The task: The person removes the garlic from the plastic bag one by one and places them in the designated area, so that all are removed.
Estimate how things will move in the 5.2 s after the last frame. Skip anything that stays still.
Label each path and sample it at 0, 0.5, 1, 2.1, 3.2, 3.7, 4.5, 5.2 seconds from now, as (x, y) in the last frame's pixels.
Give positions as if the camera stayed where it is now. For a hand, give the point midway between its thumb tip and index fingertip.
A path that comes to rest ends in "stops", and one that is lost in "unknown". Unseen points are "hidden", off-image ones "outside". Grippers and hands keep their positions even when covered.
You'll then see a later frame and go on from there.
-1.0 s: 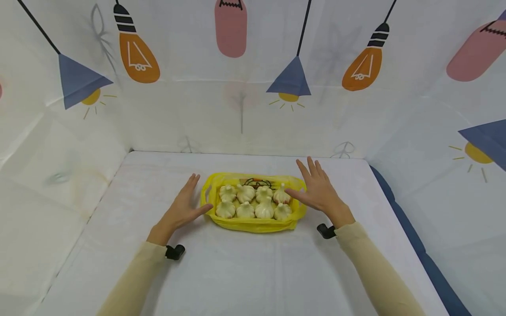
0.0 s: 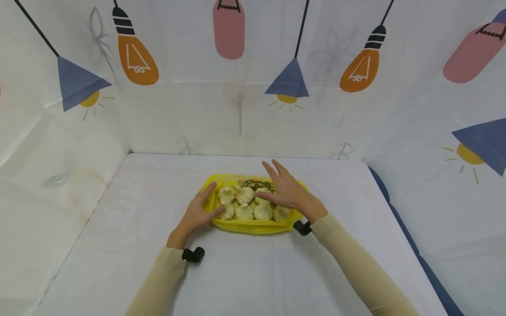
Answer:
white garlic bulb: (226, 195) (226, 195) (226, 195) (226, 195) (226, 196) (225, 196) (227, 187) (233, 177)
left hand: (219, 197) (223, 204) stops
right hand: (260, 178) (238, 179) (226, 183) (223, 194) (226, 194) (226, 195) (229, 186) (237, 177)

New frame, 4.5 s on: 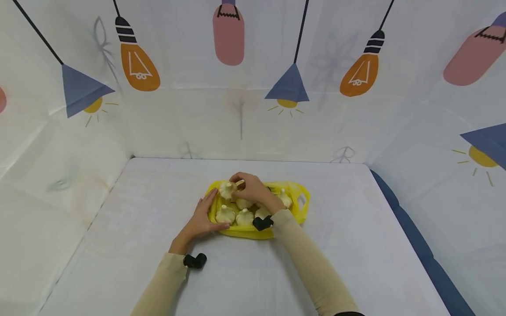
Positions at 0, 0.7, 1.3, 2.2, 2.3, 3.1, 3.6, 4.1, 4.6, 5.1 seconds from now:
white garlic bulb: (228, 190) (233, 181) (260, 179) (302, 179) (306, 179) (315, 188) (315, 192) (313, 194) stops
right hand: (229, 190) (237, 181) (265, 179) (310, 181) (314, 182) (323, 191) (322, 195) (320, 196) stops

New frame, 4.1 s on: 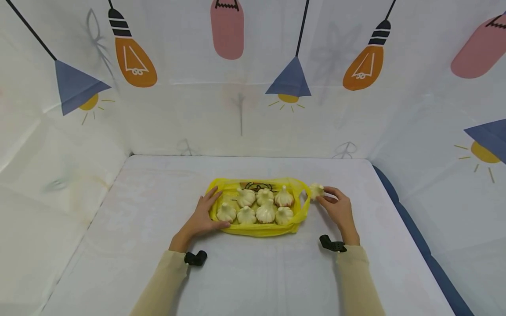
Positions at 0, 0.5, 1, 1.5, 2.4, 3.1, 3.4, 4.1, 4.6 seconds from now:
right hand: (322, 193) (321, 194) (320, 194) (320, 194) (326, 181) (294, 173) (275, 177) (252, 183) (246, 188)

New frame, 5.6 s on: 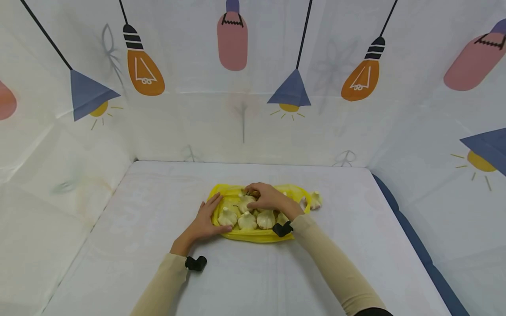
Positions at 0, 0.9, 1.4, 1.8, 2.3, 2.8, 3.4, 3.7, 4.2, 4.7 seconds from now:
white garlic bulb: (247, 204) (247, 204) (247, 203) (247, 196) (255, 185) (275, 181) (311, 180) (321, 183) (330, 192) (334, 197)
right hand: (245, 200) (247, 203) (247, 201) (248, 194) (260, 184) (283, 182) (320, 182) (330, 186) (339, 194) (343, 200)

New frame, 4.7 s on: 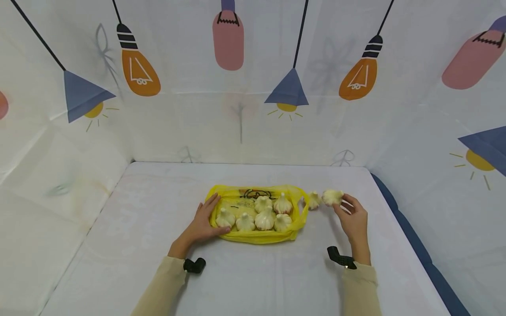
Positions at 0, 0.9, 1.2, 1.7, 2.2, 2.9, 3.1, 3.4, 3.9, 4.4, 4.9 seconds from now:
right hand: (341, 200) (341, 202) (342, 201) (341, 202) (336, 200) (343, 195) (342, 193) (330, 189) (301, 187) (269, 190) (243, 199)

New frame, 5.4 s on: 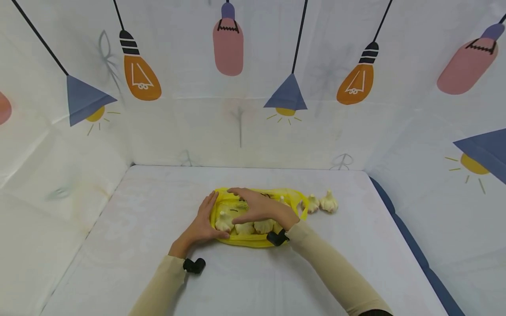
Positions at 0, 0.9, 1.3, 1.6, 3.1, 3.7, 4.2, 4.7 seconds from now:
white garlic bulb: (225, 222) (225, 222) (225, 221) (225, 221) (231, 207) (242, 195) (256, 191) (278, 186)
right hand: (229, 208) (222, 218) (223, 222) (223, 223) (229, 208) (243, 195) (259, 190) (283, 186)

